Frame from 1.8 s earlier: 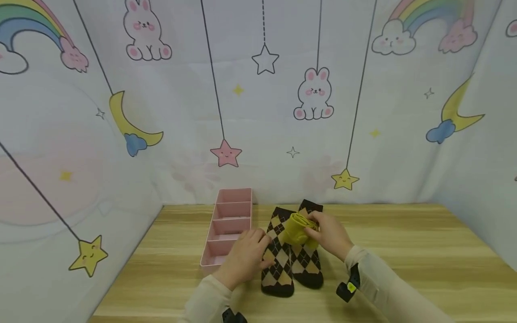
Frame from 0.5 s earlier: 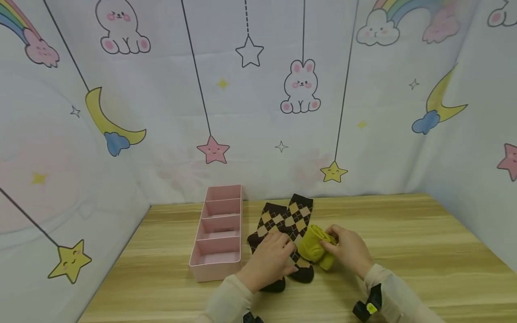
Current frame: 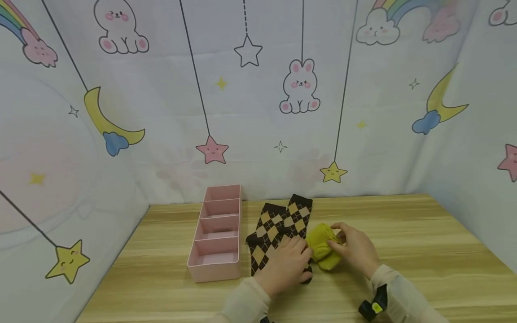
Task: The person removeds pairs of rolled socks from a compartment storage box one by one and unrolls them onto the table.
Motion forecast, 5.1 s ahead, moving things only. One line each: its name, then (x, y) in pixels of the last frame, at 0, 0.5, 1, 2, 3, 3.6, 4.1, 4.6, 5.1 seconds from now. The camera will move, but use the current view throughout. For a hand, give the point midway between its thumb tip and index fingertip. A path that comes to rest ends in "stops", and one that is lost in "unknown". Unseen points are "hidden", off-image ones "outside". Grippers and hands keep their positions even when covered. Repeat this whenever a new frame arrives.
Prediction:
right hand: (324, 234) (327, 234) (327, 246) (328, 248) (329, 244) (327, 237) (327, 228) (325, 223) (321, 225)

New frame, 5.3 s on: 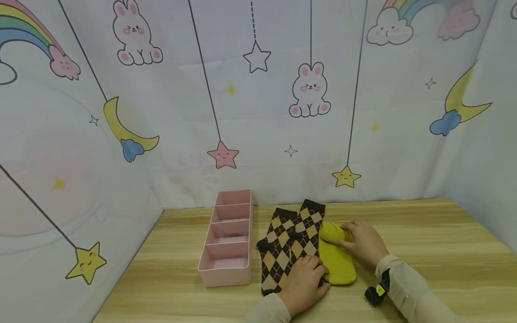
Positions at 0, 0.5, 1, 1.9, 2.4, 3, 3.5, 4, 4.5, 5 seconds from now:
right hand: (333, 232) (335, 231) (337, 226) (335, 215) (332, 216) (329, 216) (330, 215) (333, 209) (338, 204) (340, 204)

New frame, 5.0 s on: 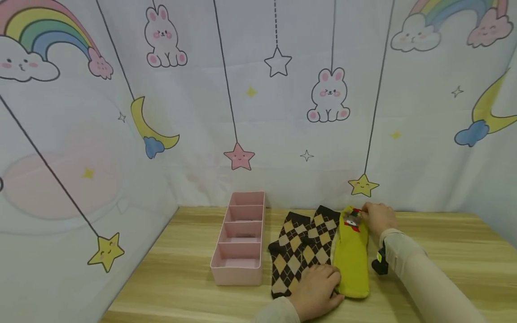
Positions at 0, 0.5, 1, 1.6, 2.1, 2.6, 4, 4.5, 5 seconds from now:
yellow sock with cartoon figure: (351, 254) (351, 255) (351, 254) (351, 253) (351, 254) (352, 251) (382, 253) (385, 258) (385, 264)
left hand: (335, 290) (334, 290) (335, 287) (336, 286) (335, 287) (334, 284) (368, 286) (370, 292) (368, 296)
right hand: (355, 212) (353, 213) (356, 210) (357, 216) (356, 215) (355, 213) (384, 213) (387, 218) (388, 222)

